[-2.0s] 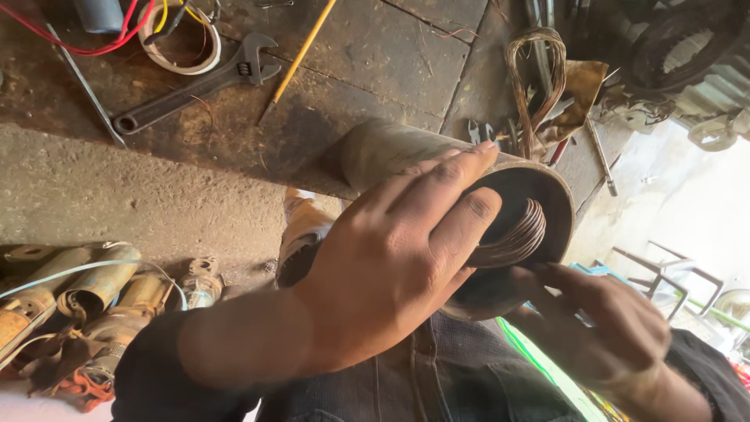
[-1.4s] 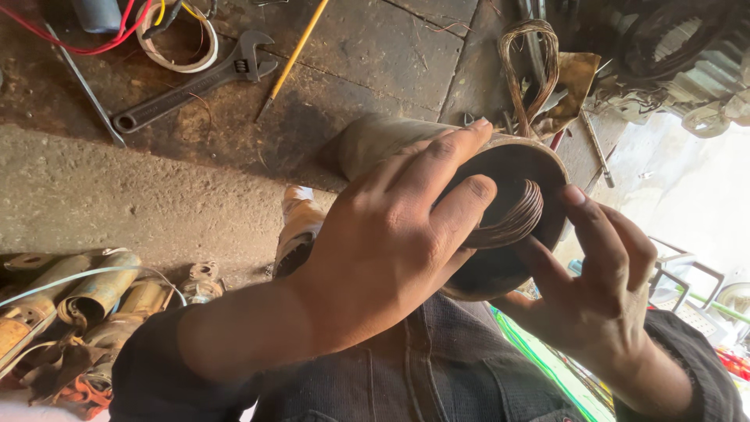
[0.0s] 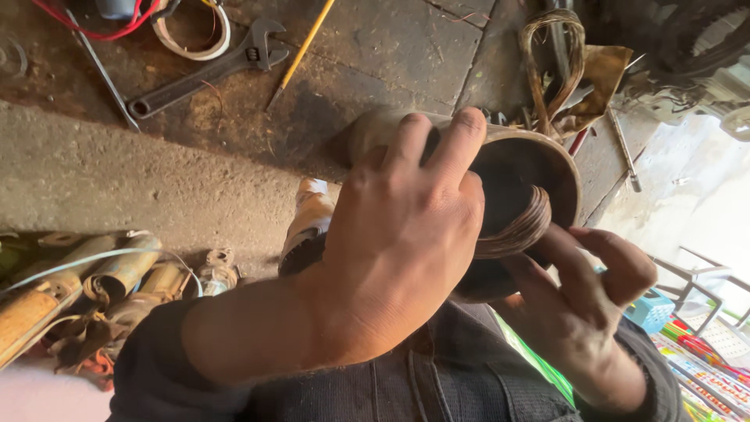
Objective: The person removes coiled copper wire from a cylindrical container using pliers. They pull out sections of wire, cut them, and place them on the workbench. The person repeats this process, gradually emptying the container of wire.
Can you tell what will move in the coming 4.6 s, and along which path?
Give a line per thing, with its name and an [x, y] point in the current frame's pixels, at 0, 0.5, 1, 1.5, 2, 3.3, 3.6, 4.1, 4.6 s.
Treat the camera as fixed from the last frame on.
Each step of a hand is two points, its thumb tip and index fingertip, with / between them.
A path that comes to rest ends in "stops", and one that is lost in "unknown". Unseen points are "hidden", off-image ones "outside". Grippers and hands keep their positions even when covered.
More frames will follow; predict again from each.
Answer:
metal cylindrical motor casing: [492, 182] [506, 190] [510, 187] [500, 201] [483, 213] [437, 130] [476, 129] [490, 187] [490, 187]
copper wire coil: [524, 229] [531, 218] [542, 216] [499, 111] [539, 109] hidden hidden hidden hidden
left hand: [467, 200]/[439, 203] [489, 219]/[468, 210] [490, 271]/[493, 226] [511, 187]/[541, 107] [480, 179]/[508, 118] [547, 223]/[526, 193] [499, 227]/[498, 213] [494, 234]/[489, 215] [623, 221]/[506, 222]
right hand: [482, 264]/[502, 242] [508, 287]/[523, 272] [506, 285]/[505, 248] [516, 286]/[510, 273] [508, 290]/[495, 287] [509, 130]/[488, 127] [484, 207]/[466, 150] [510, 208]/[533, 224] [581, 146]/[521, 160]

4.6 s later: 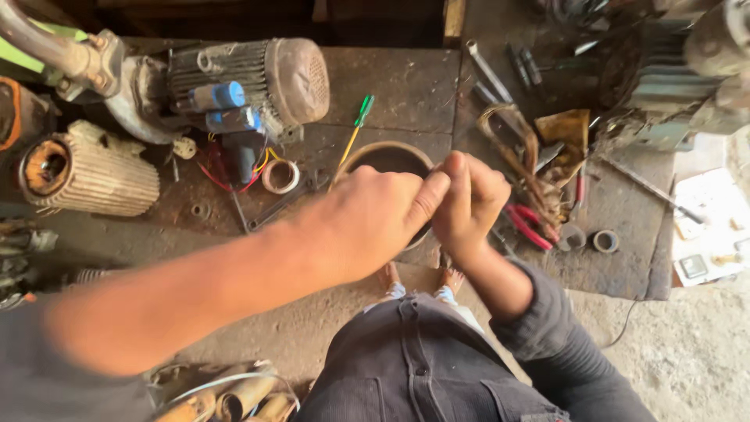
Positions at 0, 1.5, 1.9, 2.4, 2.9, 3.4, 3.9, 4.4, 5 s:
metal cylindrical motor casing: [387, 176] [387, 176] [387, 176] [387, 176] [387, 176] [387, 176] [420, 206] stops
copper wire coil: hidden [532, 118] [488, 105] [474, 256] [576, 152] [551, 130] stops
left hand: [443, 184]/[406, 217] outside [380, 38]/[464, 17] [485, 311]/[584, 253] [382, 222]/[375, 179] [414, 227]/[397, 196] [415, 226]/[406, 204] [404, 221]/[398, 199] [395, 171]/[395, 131]
right hand: [455, 166]/[440, 191] [569, 71]/[655, 22] [582, 215]/[590, 135] [491, 252]/[455, 275] [550, 172]/[576, 141] [541, 234]/[557, 204] [509, 267]/[517, 244] [491, 266]/[495, 244] [511, 209]/[529, 195]

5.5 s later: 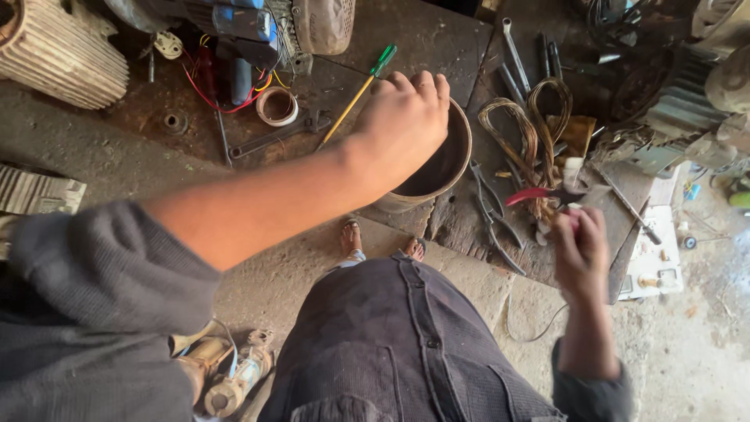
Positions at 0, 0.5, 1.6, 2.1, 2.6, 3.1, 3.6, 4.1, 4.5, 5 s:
metal cylindrical motor casing: [424, 155] [424, 149] [420, 156] [419, 136] [419, 147] [414, 128] stops
copper wire coil: hidden [426, 161] [448, 174] [467, 238] [446, 180] [437, 157] [433, 140] [433, 143] [444, 184] [437, 159]
red-handled pliers: [557, 197] [505, 231] [489, 252] [491, 314] [460, 254] [481, 238] [462, 227] [493, 234] [483, 251] [499, 241]
left hand: [421, 116]/[443, 65] [418, 177]/[413, 159] [425, 195]/[417, 174] [426, 211]/[424, 188] [419, 202]/[420, 171] [451, 165]/[415, 167] [452, 142]/[422, 154] [453, 156]/[417, 167] [439, 183]/[409, 186] [462, 178]/[424, 158]
right hand: [557, 208]/[553, 209] [524, 282]/[506, 250] [469, 300]/[475, 263] [480, 303]/[484, 268] [461, 272]/[470, 230] [509, 288]/[461, 259] [474, 278]/[414, 244] [498, 264]/[470, 251] [467, 255]/[471, 227] [482, 251]/[493, 232]

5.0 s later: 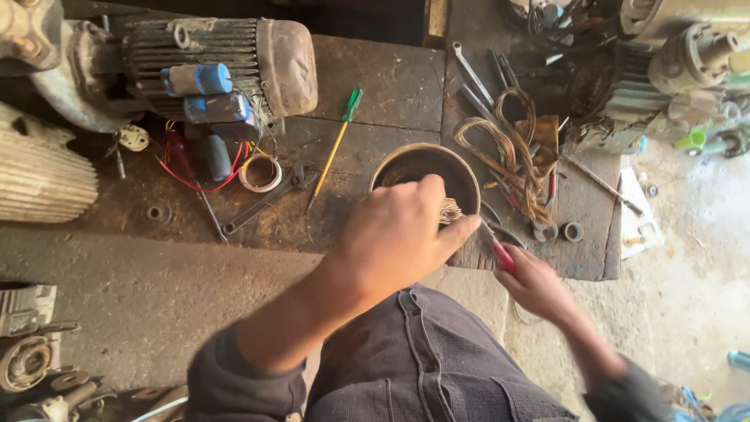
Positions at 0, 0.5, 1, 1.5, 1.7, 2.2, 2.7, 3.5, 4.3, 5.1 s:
copper wire coil: [449, 211] hidden hidden hidden hidden [373, 217] [375, 228] [463, 108] [472, 147] [527, 146]
red-handled pliers: [498, 249] [479, 240] [482, 238] stops
left hand: [475, 223]/[433, 210] [463, 192]/[428, 215] [431, 247]/[419, 239] [431, 225]/[405, 245] [432, 210]/[389, 242] [457, 228]/[403, 227] [384, 229]/[388, 227] outside [552, 179]/[566, 140] [410, 253]/[393, 205]
right hand: [490, 266]/[493, 244] [480, 198]/[489, 179] [412, 214]/[410, 201] [414, 194]/[413, 199] [420, 182]/[416, 182] [443, 189]/[412, 198] [398, 239]/[430, 226] [649, 49]/[652, 41] [554, 170]/[516, 178] [527, 187]/[537, 145]

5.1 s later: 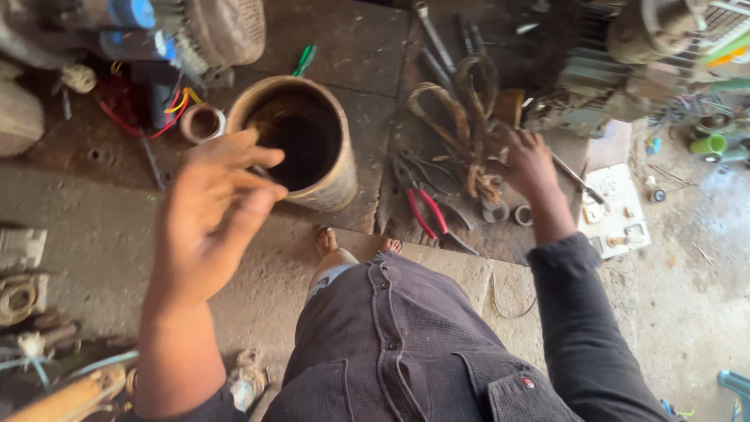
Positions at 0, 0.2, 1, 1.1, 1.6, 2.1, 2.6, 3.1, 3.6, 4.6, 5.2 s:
metal cylindrical motor casing: [295, 143] [295, 143] [305, 145] [308, 150] [316, 182] [321, 163] stops
dark metal cutting pliers: [424, 168] [424, 168] [424, 168] [424, 168] [424, 168] [445, 171] [485, 177] [412, 189] [393, 175] [465, 190] [384, 179]
left hand: [264, 195]/[245, 141] [170, 214]/[155, 186] [347, 209]/[317, 197] [343, 205]/[310, 207] [313, 237]/[281, 227] [301, 215]/[289, 193] [294, 223]/[287, 195] [289, 225]/[288, 198] [293, 204]/[290, 198] [291, 216]/[285, 200] [300, 204]/[290, 195]
right hand: [478, 163]/[490, 117] [517, 164]/[514, 124] [451, 232]/[460, 214] [456, 236]/[461, 222] [428, 182]/[436, 177] [442, 167]/[450, 171] [498, 230]/[466, 211] [497, 207]/[463, 172] [435, 197]/[412, 168] [458, 214]/[466, 214] [450, 200]/[422, 171]

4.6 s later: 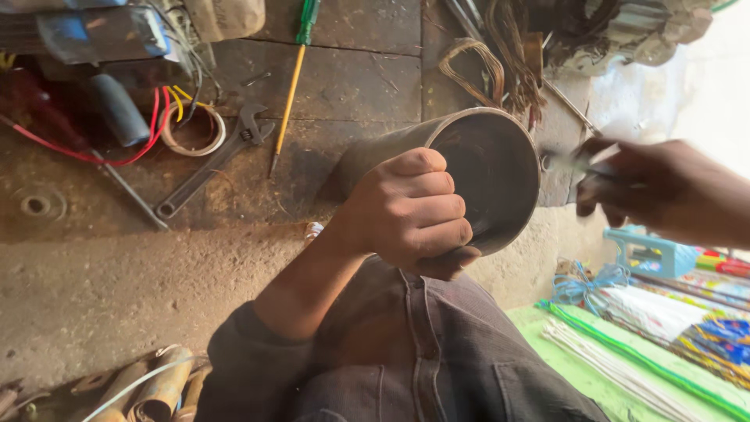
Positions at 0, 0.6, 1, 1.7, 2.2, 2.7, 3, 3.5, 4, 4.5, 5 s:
metal cylindrical motor casing: [459, 178] [462, 180] [460, 178] [458, 176] [452, 177] [469, 176] [458, 182] [454, 183] [450, 182] [456, 179] [479, 172]
dark metal cutting pliers: [580, 166] [552, 186] [560, 182] [597, 157] [590, 173] [577, 149] [552, 167] [541, 179] [549, 164] [594, 150] [501, 161]
left hand: [483, 251]/[453, 230] [478, 233]/[454, 223] [469, 230]/[459, 216] [465, 222]/[462, 216] [501, 235]/[471, 244] [477, 211]/[455, 193] [472, 233]/[459, 233] [473, 232]/[460, 236] [477, 237]/[455, 245] [476, 234]/[465, 234] [492, 210]/[468, 171]
right hand: [576, 191]/[567, 185] [628, 195]/[605, 172] [590, 196]/[580, 171] [583, 173]/[577, 150] [602, 206]/[611, 184] [633, 159]/[633, 138] [661, 140]/[604, 122] [624, 186]/[577, 135] [594, 163]/[597, 159] [584, 177]/[583, 168] [489, 169]/[495, 152]

